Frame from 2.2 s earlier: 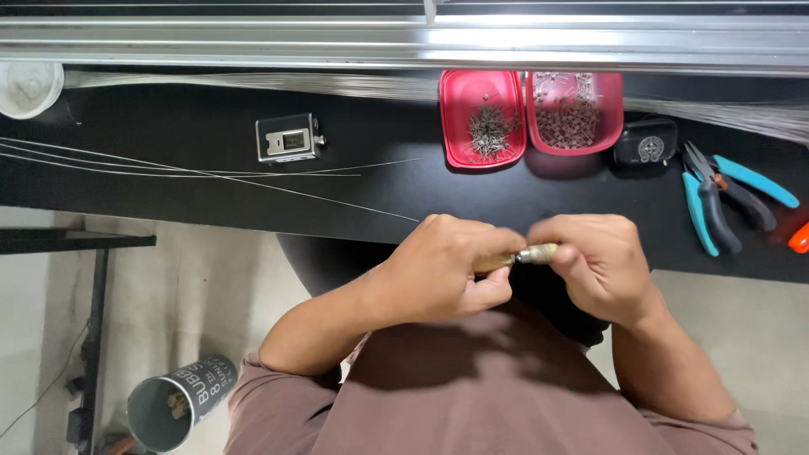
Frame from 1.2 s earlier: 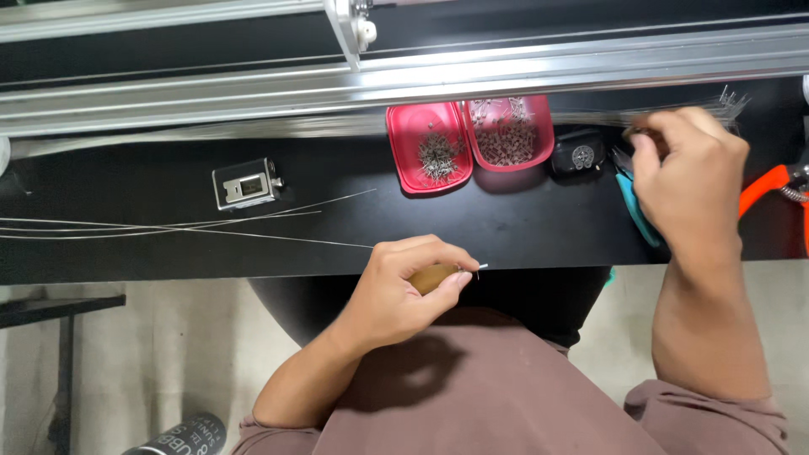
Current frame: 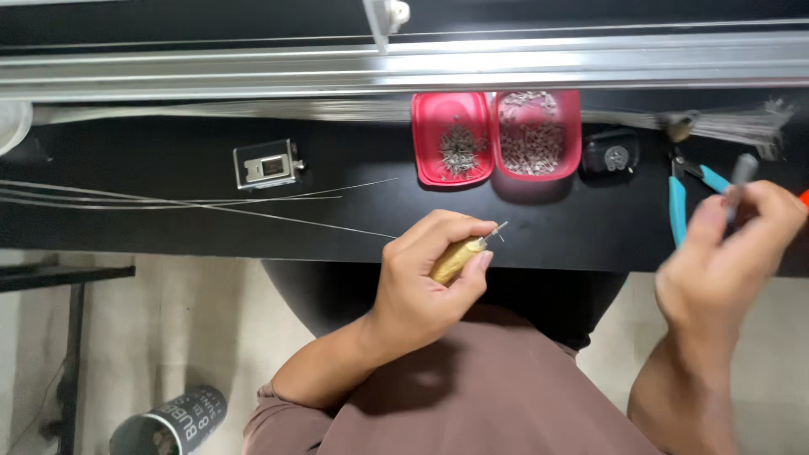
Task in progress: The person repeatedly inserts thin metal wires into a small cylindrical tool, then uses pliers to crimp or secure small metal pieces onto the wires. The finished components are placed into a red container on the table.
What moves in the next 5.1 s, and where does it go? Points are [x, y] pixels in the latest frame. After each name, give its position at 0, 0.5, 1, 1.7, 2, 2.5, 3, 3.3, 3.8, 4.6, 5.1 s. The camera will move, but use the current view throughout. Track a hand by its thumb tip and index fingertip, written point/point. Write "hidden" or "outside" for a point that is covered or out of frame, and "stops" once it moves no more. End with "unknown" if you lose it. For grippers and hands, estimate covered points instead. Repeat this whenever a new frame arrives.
yellow wooden-handled pin tool: [460, 257] [463, 267] [465, 265] [450, 267] [457, 271] [455, 268] [451, 264] [446, 251] [465, 241] [479, 240] [479, 240]
black-handled flat-nose pliers: [738, 190] [510, 251] [502, 257] [496, 262] [501, 263] [499, 259] [496, 261] [660, 233] [710, 202] [519, 245] [520, 246]
blue-handled wire cutters: [691, 187] [691, 187] [691, 187] [691, 187] [691, 187] [691, 187] [691, 187] [691, 187] [695, 186] [520, 231] [518, 234]
small metal wire piece: [499, 234] [496, 240] [492, 245] [486, 246] [492, 249] [488, 247] [484, 246] [483, 232] [486, 216] [493, 224] [494, 226]
left hand: [485, 252]/[490, 230] [480, 258]/[491, 230] [473, 259]/[481, 239] [472, 261]/[484, 247] [477, 266]/[486, 245] [472, 265]/[483, 244] [470, 263]/[483, 239] [469, 247]/[478, 228] [480, 235]/[479, 213] [483, 251]/[477, 228] [482, 252]/[479, 230]
right hand: [722, 208]/[739, 193] [525, 271]/[504, 235] [513, 277]/[496, 245] [506, 275]/[488, 254] [510, 277]/[489, 257] [511, 271]/[485, 259] [507, 277]/[484, 259] [632, 229]/[632, 221] [678, 210]/[720, 170] [518, 265]/[505, 231] [518, 268]/[507, 240]

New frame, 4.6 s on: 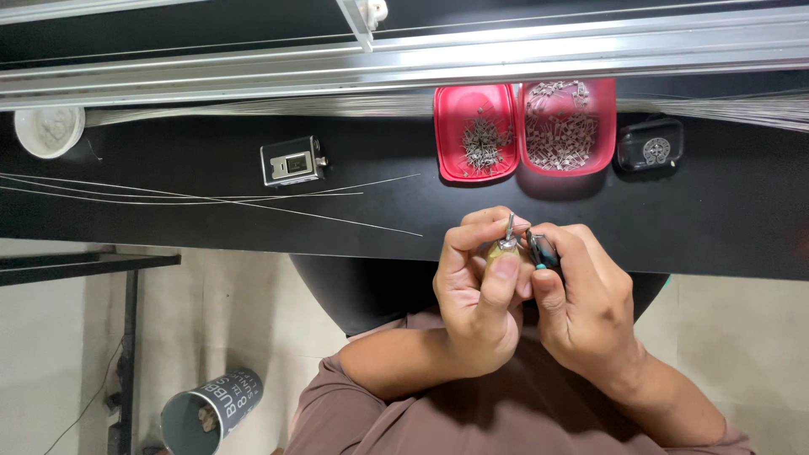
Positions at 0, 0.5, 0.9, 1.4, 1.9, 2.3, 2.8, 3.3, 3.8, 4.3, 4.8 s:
yellow wooden-handled pin tool: [503, 249] [503, 249] [508, 252] [507, 248] [508, 237] [470, 140] [487, 103] [470, 100] [480, 114] [480, 249] [491, 269]
black-handled flat-nose pliers: [547, 254] [548, 256] [552, 259] [549, 256] [583, 249] [680, 229] [689, 232] [660, 250] [646, 258] [588, 241] [595, 242]
blue-handled wire cutters: [537, 255] [537, 257] [543, 261] [541, 256] [576, 252] [653, 231] [659, 223] [671, 224] stops
small metal wire piece: hidden hidden hidden hidden hidden hidden hidden hidden hidden [537, 230] [554, 250]
left hand: [507, 260]/[501, 237] [506, 261]/[503, 238] [511, 262]/[508, 236] [509, 258]/[508, 232] [510, 247]/[509, 218] [473, 149]/[474, 118] [467, 118]/[472, 128] [471, 119]/[461, 122] [477, 122]/[462, 126] [534, 235]/[530, 229] [522, 264]/[541, 241]
right hand: [545, 277]/[533, 238] [545, 280]/[534, 248] [547, 282]/[537, 261] [547, 276]/[537, 243] [581, 269]/[570, 218] [633, 240]/[676, 216] [635, 222]/[674, 212] [609, 235]/[645, 230] [594, 246]/[626, 239] [547, 239]/[545, 234] [558, 245]/[550, 240]

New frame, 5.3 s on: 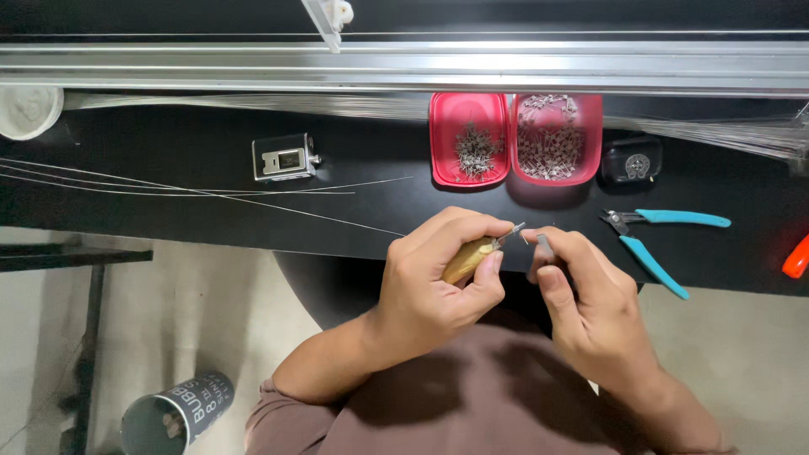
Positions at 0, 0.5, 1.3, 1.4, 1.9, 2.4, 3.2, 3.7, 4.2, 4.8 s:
yellow wooden-handled pin tool: [471, 257] [468, 264] [520, 231] [519, 230] [463, 257] [473, 262] [475, 260] [473, 258] [496, 197] [465, 108]
black-handled flat-nose pliers: [545, 252] [531, 250] [527, 248] [527, 247] [511, 252] [518, 254] [522, 254] [516, 259] [549, 267] [535, 277]
left hand: [491, 253]/[505, 232] [497, 259]/[505, 239] [491, 254]/[514, 230] [501, 256]/[513, 228] [486, 251]/[495, 236] [495, 258]/[504, 236] [491, 258]/[501, 240] [490, 265]/[504, 243] [513, 200]/[538, 179] [462, 126]/[450, 130]
right hand: [549, 268]/[530, 236] [546, 261]/[525, 242] [537, 261]/[516, 248] [537, 260]/[514, 242] [523, 267]/[506, 241] [526, 267]/[509, 255] [532, 265]/[509, 264] [528, 273]/[513, 260] [561, 279]/[538, 276] [549, 286]/[526, 283]

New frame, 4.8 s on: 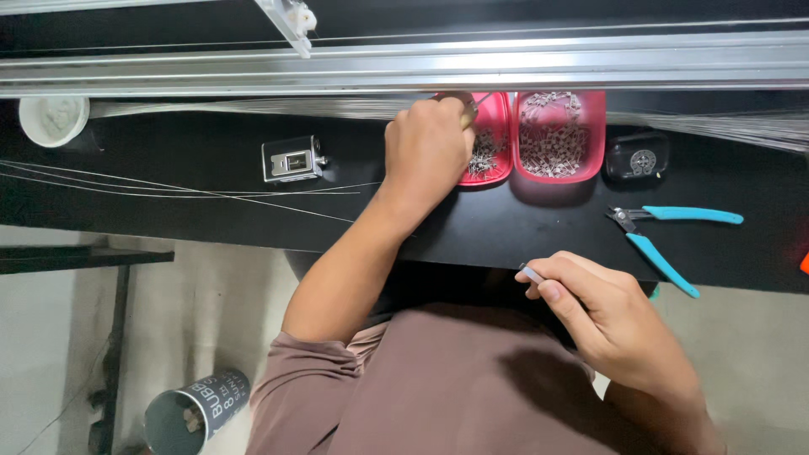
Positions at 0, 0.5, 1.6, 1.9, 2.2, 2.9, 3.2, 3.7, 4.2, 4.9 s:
yellow wooden-handled pin tool: [465, 109] [478, 247] [470, 255] [470, 257] [473, 254] [472, 254] [477, 256] [473, 249] [432, 129] [420, 140]
black-handled flat-nose pliers: [533, 276] [586, 234] [555, 255] [524, 251] [529, 246] [520, 246] [520, 251] [533, 246] [549, 252] [534, 246]
left hand: [462, 127]/[451, 131] [524, 236]/[524, 229] [494, 250]/[505, 230] [491, 252]/[503, 232] [488, 244]/[503, 226] [496, 250]/[509, 233] [494, 256]/[506, 234] [497, 248]/[507, 228] [443, 136]/[443, 115] [444, 133]/[445, 144]
right hand: [547, 285]/[525, 282] [543, 229]/[544, 223] [542, 270]/[539, 239] [533, 260]/[520, 243] [538, 260]/[511, 245] [528, 256]/[512, 254] [529, 262]/[512, 259] [545, 255]/[523, 252] [556, 263]/[531, 261] [531, 264]/[516, 257]

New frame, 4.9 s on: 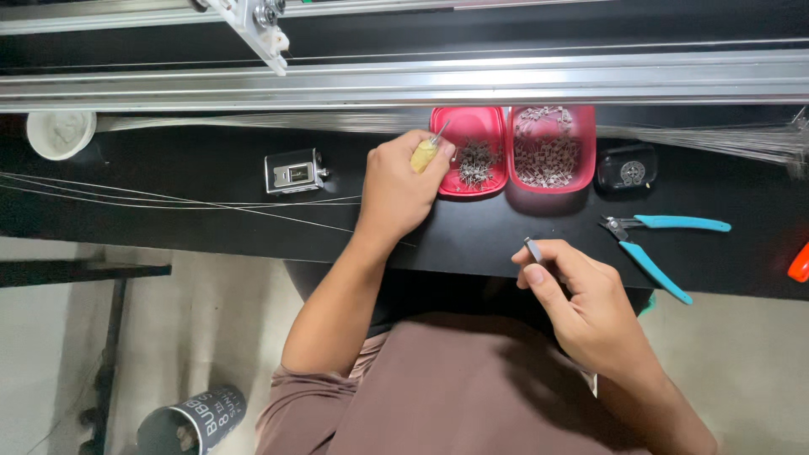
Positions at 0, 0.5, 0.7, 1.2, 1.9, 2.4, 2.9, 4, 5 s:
yellow wooden-handled pin tool: [425, 153] [436, 188] [444, 202] [478, 232] [468, 258] [464, 263] [460, 265] [467, 268] [442, 172]
black-handled flat-nose pliers: [535, 253] [521, 217] [515, 202] [559, 226] [554, 235] [512, 255] [519, 257] [512, 263] [545, 258]
small metal wire piece: hidden hidden hidden [519, 223] [509, 248] [506, 242] [503, 243] [504, 252] hidden
left hand: [448, 147]/[448, 157] [464, 182]/[468, 180] [472, 194]/[478, 190] [482, 228]/[500, 207] [496, 256]/[510, 237] [484, 259]/[497, 238] [479, 259]/[490, 237] [484, 272]/[496, 248] [452, 176]/[445, 153]
right hand: [532, 269]/[518, 264] [490, 222]/[491, 207] [484, 202]/[481, 201] [524, 214]/[523, 214] [526, 243]/[541, 182] [522, 264]/[509, 255] [524, 270]/[504, 258] [518, 276]/[502, 274] [551, 266]/[531, 270]

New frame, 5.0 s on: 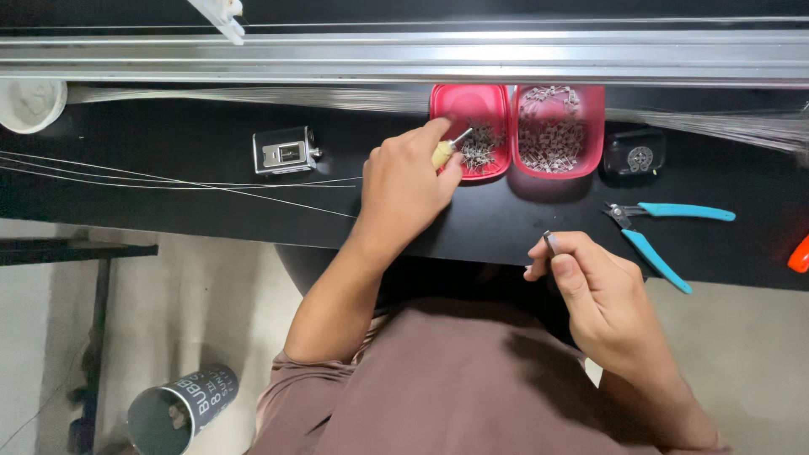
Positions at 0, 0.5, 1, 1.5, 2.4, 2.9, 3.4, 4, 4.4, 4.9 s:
yellow wooden-handled pin tool: [444, 153] [432, 158] [460, 230] [482, 260] [466, 260] [467, 261] [468, 265] [470, 256] [498, 174] [443, 117]
black-handled flat-nose pliers: [552, 248] [542, 246] [556, 235] [570, 240] [515, 249] [513, 252] [513, 256] [517, 248] [556, 255] [523, 273]
small metal wire piece: hidden hidden [504, 231] [540, 242] [509, 236] [506, 239] [507, 246] [510, 237] hidden hidden
left hand: [455, 157]/[447, 131] [452, 148]/[452, 149] [493, 233]/[503, 224] [517, 257]/[536, 236] [485, 255]/[494, 236] [488, 254]/[497, 236] [493, 261]/[502, 242] [493, 256]/[503, 238] [504, 177]/[536, 128] [442, 131]/[434, 122]
right hand: [559, 257]/[537, 260] [535, 262]/[526, 256] [512, 229]/[510, 224] [550, 234]/[544, 233] [523, 260]/[507, 253] [522, 266]/[504, 251] [523, 266]/[505, 268] [524, 258]/[510, 264] [569, 265]/[539, 264] [534, 284]/[511, 284]

